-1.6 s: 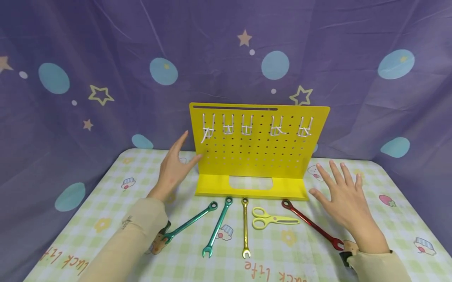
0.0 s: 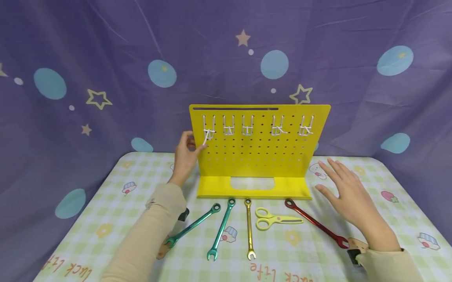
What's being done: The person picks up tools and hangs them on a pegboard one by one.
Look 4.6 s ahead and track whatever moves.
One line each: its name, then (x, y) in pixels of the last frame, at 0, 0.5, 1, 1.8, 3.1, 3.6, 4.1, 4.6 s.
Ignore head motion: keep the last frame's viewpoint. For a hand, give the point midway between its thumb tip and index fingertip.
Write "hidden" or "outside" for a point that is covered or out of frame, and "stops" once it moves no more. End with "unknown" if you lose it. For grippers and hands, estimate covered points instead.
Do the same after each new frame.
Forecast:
red wrench: (316, 224) (316, 224) (316, 224) (314, 222) (317, 206) (320, 191) (324, 175) (324, 162)
right hand: (312, 175) (307, 182) (304, 198) (303, 218) (308, 206) (313, 190) (317, 175) (318, 162)

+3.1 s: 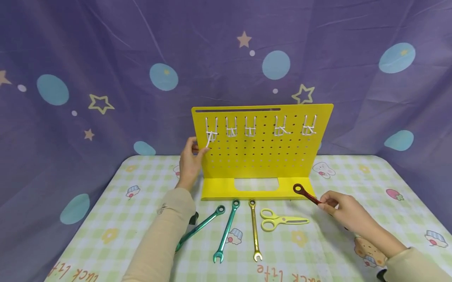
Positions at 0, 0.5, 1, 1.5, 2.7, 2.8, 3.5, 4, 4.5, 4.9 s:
red wrench: (322, 206) (325, 191) (328, 175) (328, 162) (316, 153) (316, 153) (310, 151) (307, 149) (303, 147) (303, 147)
right hand: (313, 206) (318, 189) (321, 174) (322, 162) (310, 151) (310, 151) (304, 150) (302, 149) (304, 155) (302, 167)

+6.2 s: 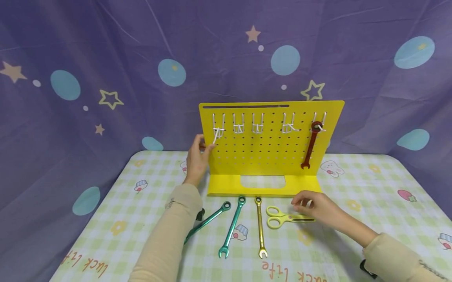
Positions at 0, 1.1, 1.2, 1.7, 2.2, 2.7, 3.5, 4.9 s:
yellow scissors: (287, 218) (287, 218) (287, 218) (288, 217) (290, 207) (292, 197) (296, 183) (303, 148)
right hand: (288, 206) (281, 219) (281, 220) (282, 220) (284, 211) (285, 200) (289, 185) (295, 151)

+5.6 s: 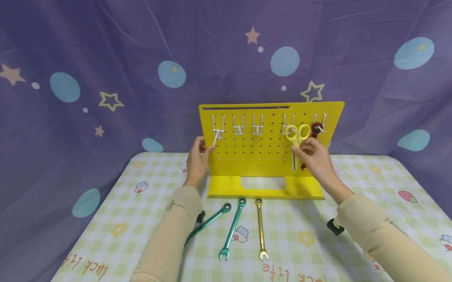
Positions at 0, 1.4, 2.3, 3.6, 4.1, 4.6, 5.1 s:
yellow scissors: (296, 145) (287, 140) stops
right hand: (289, 146) (286, 146) (313, 151) (319, 147) (317, 149) stops

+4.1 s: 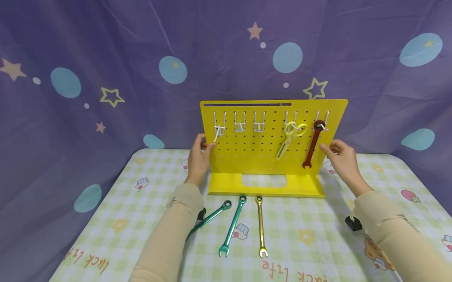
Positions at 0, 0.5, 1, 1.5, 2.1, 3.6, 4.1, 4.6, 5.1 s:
gold wrench: (261, 226) (261, 226) (261, 226) (261, 226) (261, 226) (255, 221) (253, 218) (255, 215) (255, 204)
left hand: (207, 140) (206, 140) (203, 146) (219, 166) (245, 194) (250, 219) (251, 218) (254, 214) (254, 202)

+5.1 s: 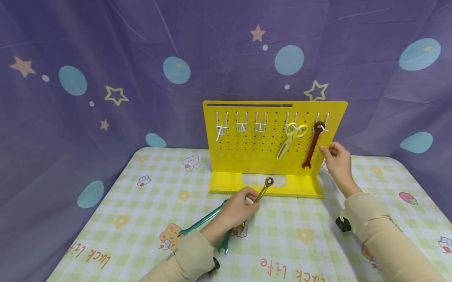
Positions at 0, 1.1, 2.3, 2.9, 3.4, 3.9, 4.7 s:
gold wrench: (256, 202) (260, 179) (260, 154) (260, 148) (258, 146) stops
left hand: (254, 201) (259, 175) (256, 152) (256, 147) (255, 143) (255, 142) (254, 145)

